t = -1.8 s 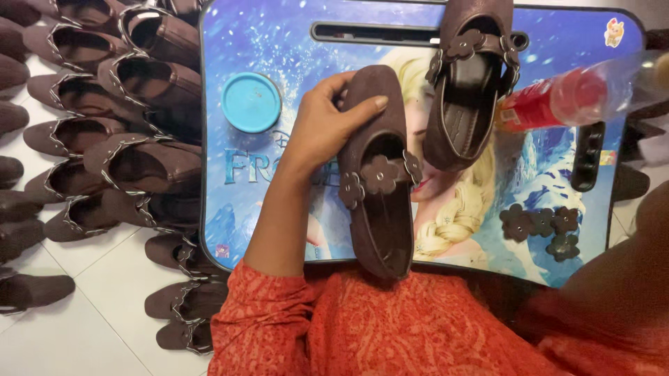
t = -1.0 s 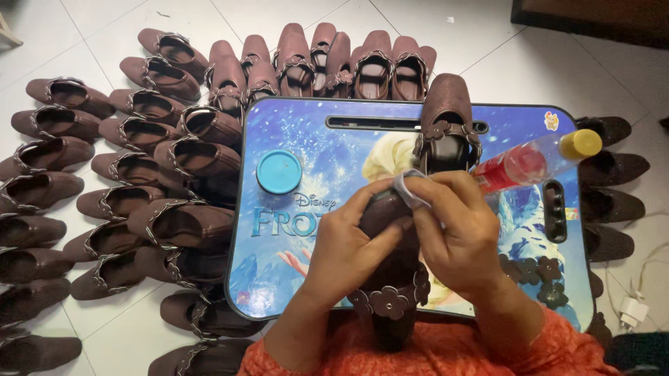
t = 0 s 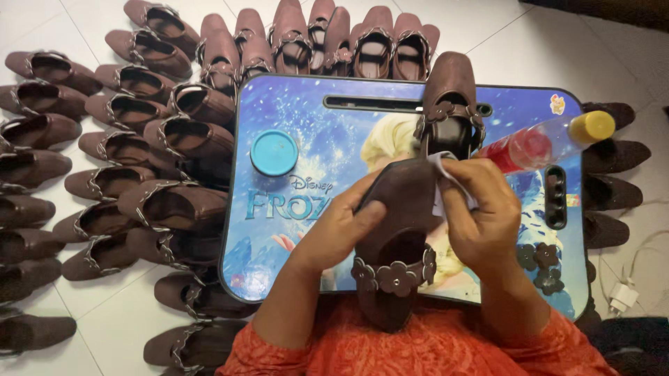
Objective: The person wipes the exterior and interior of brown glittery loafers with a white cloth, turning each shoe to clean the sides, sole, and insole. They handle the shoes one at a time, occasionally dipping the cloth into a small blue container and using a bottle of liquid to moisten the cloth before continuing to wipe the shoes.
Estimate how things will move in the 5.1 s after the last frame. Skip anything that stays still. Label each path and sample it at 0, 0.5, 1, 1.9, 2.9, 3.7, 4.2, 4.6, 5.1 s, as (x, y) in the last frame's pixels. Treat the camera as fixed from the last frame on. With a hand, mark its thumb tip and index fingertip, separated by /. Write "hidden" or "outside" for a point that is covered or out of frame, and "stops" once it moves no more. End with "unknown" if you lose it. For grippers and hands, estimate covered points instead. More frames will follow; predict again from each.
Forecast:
brown loafer with flower strap: (396, 242) (377, 206) (370, 197) (366, 199) (355, 205) (343, 200) (356, 191) (348, 193) (357, 194)
small white cloth: (443, 172) (440, 205) (381, 246) (390, 277) (392, 230) (352, 234) (357, 242) (361, 249) (367, 256)
left hand: (377, 207)/(395, 180) (354, 211)/(355, 189) (349, 198)/(348, 177) (340, 199)/(350, 196) (315, 203)/(332, 201) (305, 213)/(323, 199) (327, 212)/(338, 191) (317, 200)/(342, 201) (312, 202)/(343, 189)
right hand: (445, 183)/(443, 164) (438, 210)/(438, 197) (395, 251)/(383, 240) (413, 293)/(392, 282) (399, 234)/(397, 224) (351, 302)/(353, 240) (348, 219)/(349, 187) (357, 274)/(354, 233) (367, 319)/(377, 283)

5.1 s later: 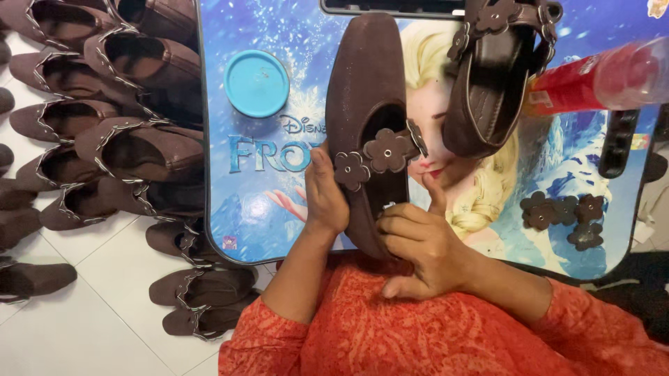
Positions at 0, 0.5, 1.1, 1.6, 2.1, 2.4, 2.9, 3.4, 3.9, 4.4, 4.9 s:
brown loafer with flower strap: (371, 136) (386, 147) (382, 147) (359, 132) (359, 134) (348, 144) (328, 145) (325, 145) (324, 144) (325, 145) (329, 145)
small white cloth: (383, 214) (453, 228) (419, 225) (417, 202) (377, 238) (405, 190) (366, 166) (373, 165) (339, 180) (355, 156) (384, 71)
left hand: (314, 149)/(352, 129) (317, 155)/(359, 133) (320, 162)/(352, 131) (328, 165)/(303, 133) (371, 248)/(352, 233) (296, 242)/(302, 230) (270, 218)/(285, 203) (268, 212)/(284, 198) (265, 210)/(285, 195) (265, 209)/(284, 193) (272, 209)/(292, 195)
right hand: (385, 289)/(393, 243) (487, 272)/(469, 222) (413, 225)/(420, 215) (424, 206)/(428, 190) (388, 241)/(381, 225) (397, 200)/(393, 186) (366, 166)/(359, 153) (358, 174)/(348, 163) (352, 184)/(339, 173) (364, 163)/(355, 152) (380, 76)/(379, 62)

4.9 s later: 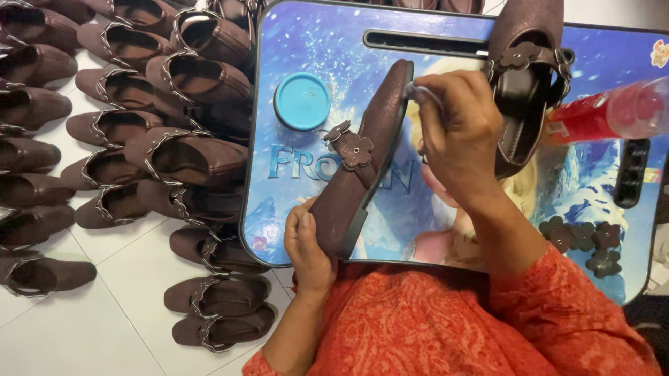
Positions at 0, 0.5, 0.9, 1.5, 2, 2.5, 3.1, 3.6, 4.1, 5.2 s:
brown loafer with flower strap: (361, 160) (369, 158) (387, 168) (364, 194) (364, 169) (359, 184) (364, 190) (358, 188) (358, 190) (355, 160)
small white cloth: (420, 94) (398, 200) (382, 280) (431, 143) (454, 126) (444, 138) (440, 152) (374, 186) (427, 135) (448, 151)
left hand: (304, 215)/(322, 204) (313, 213)/(326, 216) (340, 233)/(319, 241) (296, 248)/(285, 203) (313, 245)/(285, 200) (337, 241)/(270, 231) (350, 242)/(284, 238) (342, 245)/(294, 222) (331, 243)/(300, 217) (341, 238)/(301, 194)
right hand: (416, 98)/(417, 87) (385, 195)/(381, 183) (397, 277)/(383, 262) (436, 156)/(433, 137) (452, 140)/(449, 123) (439, 134)/(436, 127) (428, 151)/(426, 141) (385, 186)/(373, 170) (416, 140)/(414, 125) (439, 151)/(437, 136)

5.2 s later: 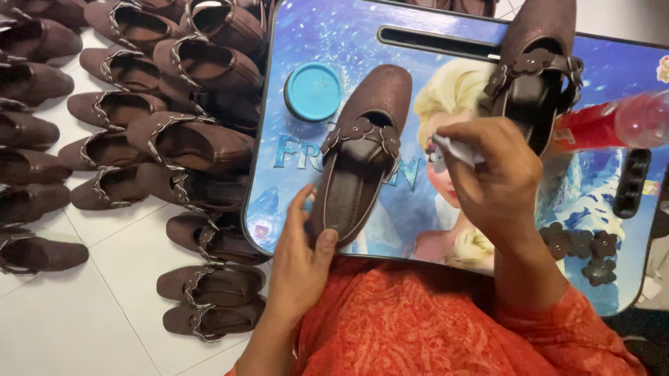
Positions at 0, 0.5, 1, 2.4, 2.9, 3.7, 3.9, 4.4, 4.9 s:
brown loafer with flower strap: (362, 155) (374, 158) (377, 153) (364, 160) (342, 166) (347, 167) (348, 167) (366, 163) (377, 153)
small white cloth: (456, 150) (404, 196) (369, 215) outside outside outside outside outside hidden
plastic bottle with red label and yellow cap: (615, 123) (615, 123) (615, 123) (615, 123) (615, 123) (649, 157) (648, 158) outside (588, 120)
left hand: (343, 232)/(305, 186) (376, 246)/(332, 194) (380, 251)/(338, 191) (351, 249)/(328, 199) (327, 238)/(322, 195) (340, 258)/(318, 195) (355, 269)/(319, 190) (383, 256)/(340, 185) (376, 245)/(336, 186)
right hand: (446, 150)/(446, 135) (398, 204)/(390, 189) (375, 218)/(372, 207) outside outside outside outside outside unknown

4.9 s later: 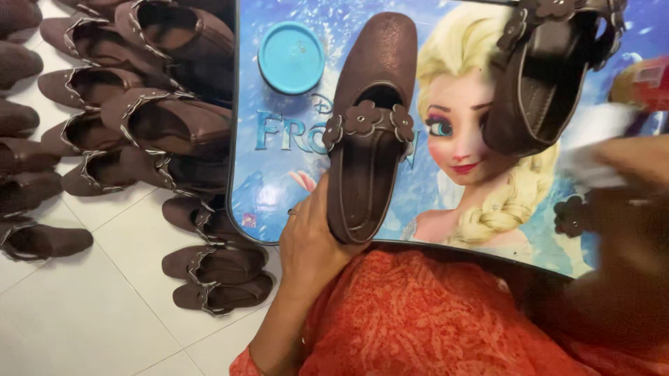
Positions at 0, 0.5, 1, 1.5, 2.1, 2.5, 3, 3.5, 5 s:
brown loafer with flower strap: (370, 127) (369, 123) (377, 124) (384, 125) (381, 125) (382, 126) (383, 126) (382, 125) (480, 8)
small white cloth: hidden hidden hidden (369, 178) (361, 180) (356, 181) (372, 172) hidden (540, 171)
left hand: (372, 230)/(324, 168) (373, 229)/(321, 167) (373, 232)/(325, 169) (377, 232)/(328, 172) (381, 220)/(333, 171) (383, 221)/(333, 171) (365, 218)/(333, 174) (379, 224)/(337, 181) (463, 144)/(451, 74)

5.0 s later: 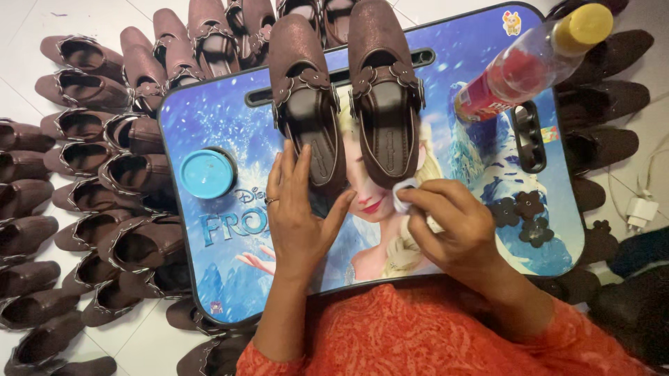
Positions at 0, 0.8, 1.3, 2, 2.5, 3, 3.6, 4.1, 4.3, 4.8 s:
brown loafer with flower strap: (306, 102) (310, 108) (307, 102) (325, 89) (319, 96) (131, 195) outside outside (160, 374) (160, 374)
brown loafer with flower strap: (384, 92) (384, 92) (384, 92) (384, 92) (387, 92) (257, 110) outside (195, 320) (190, 318) (190, 318)
small white cloth: (406, 195) (397, 224) (392, 229) (390, 228) (391, 225) (386, 230) (325, 254) (330, 247) (331, 244) (330, 242)
left hand: (348, 192)/(306, 150) (352, 196)/(344, 180) (334, 183)/(324, 172) (380, 137)/(337, 148) (360, 112)/(346, 134) (222, 169)/(237, 187) outside (205, 332)/(226, 346) (151, 333)/(174, 351) (90, 244)/(107, 244)
right hand: (414, 211)/(404, 194) (406, 234)/(397, 227) (397, 237)/(393, 229) (391, 240)/(389, 228) (396, 237)/(392, 226) (391, 233)/(384, 228) (333, 251)/(322, 248) (338, 245)/(327, 241) (337, 244)/(329, 239) (339, 242)/(333, 242)

